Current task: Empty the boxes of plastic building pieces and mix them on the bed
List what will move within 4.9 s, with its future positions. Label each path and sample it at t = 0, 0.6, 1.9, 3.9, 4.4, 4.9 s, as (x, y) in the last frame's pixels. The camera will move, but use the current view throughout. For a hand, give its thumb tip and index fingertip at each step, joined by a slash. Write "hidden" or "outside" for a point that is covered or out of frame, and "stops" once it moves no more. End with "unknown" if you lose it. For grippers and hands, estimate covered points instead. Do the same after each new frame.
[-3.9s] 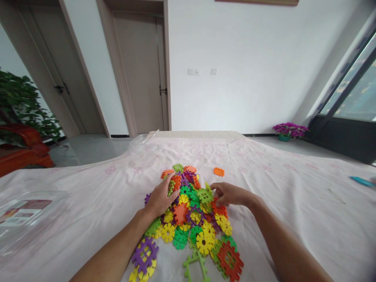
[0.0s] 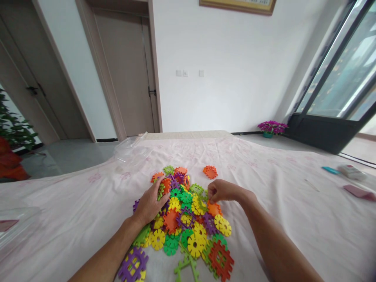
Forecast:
small orange plastic tile: (214, 209) (214, 208) (217, 209) (223, 177) (227, 178) (228, 178)
right hand: (215, 204)/(212, 201) (216, 208)/(210, 200) (216, 203)/(212, 201) (223, 181)/(218, 179) (229, 180)/(225, 178) (228, 178)/(225, 176)

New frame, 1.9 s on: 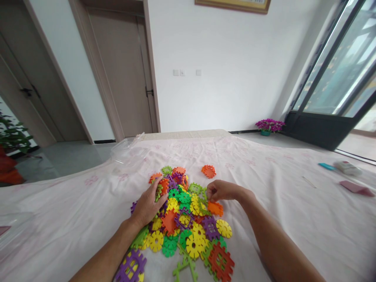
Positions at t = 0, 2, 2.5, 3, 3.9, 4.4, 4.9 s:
small orange plastic tile: (216, 208) (221, 176) (225, 177) (226, 177) hidden hidden hidden
right hand: (214, 203)/(211, 200) (221, 180)/(216, 178) (227, 179)/(223, 177) (227, 177)/(223, 175) (223, 178)/(218, 177) stops

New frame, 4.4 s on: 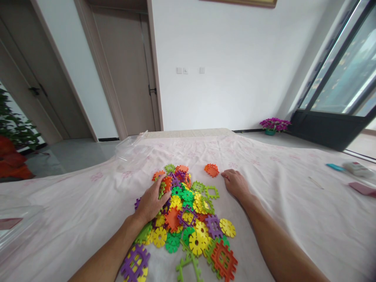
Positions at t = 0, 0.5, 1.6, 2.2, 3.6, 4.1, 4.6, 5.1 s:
light green window tile: (199, 186) (199, 186) (199, 186) (213, 161) (228, 188) stops
pile of colorful building pieces: (181, 219) (181, 219) (180, 218) (178, 221) (175, 227) (166, 221) (170, 228) (171, 226)
left hand: (168, 191)/(165, 175) (168, 190)/(165, 175) (165, 187)/(165, 178) (162, 191)/(165, 177) (162, 217)/(175, 203) (191, 224)/(188, 229) (179, 224)/(174, 226) (144, 188)/(145, 188)
right hand: (226, 177)/(221, 176) (226, 177)/(221, 176) (206, 181)/(202, 178) (217, 166)/(213, 163) (203, 179)/(203, 176) (183, 175)/(183, 175) stops

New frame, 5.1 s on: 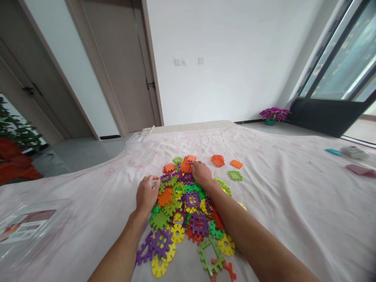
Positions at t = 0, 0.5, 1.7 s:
light green plastic tile: (177, 161) (177, 160) (248, 159)
right hand: (192, 165)/(192, 167) (178, 164)/(179, 164) (246, 164)/(244, 163)

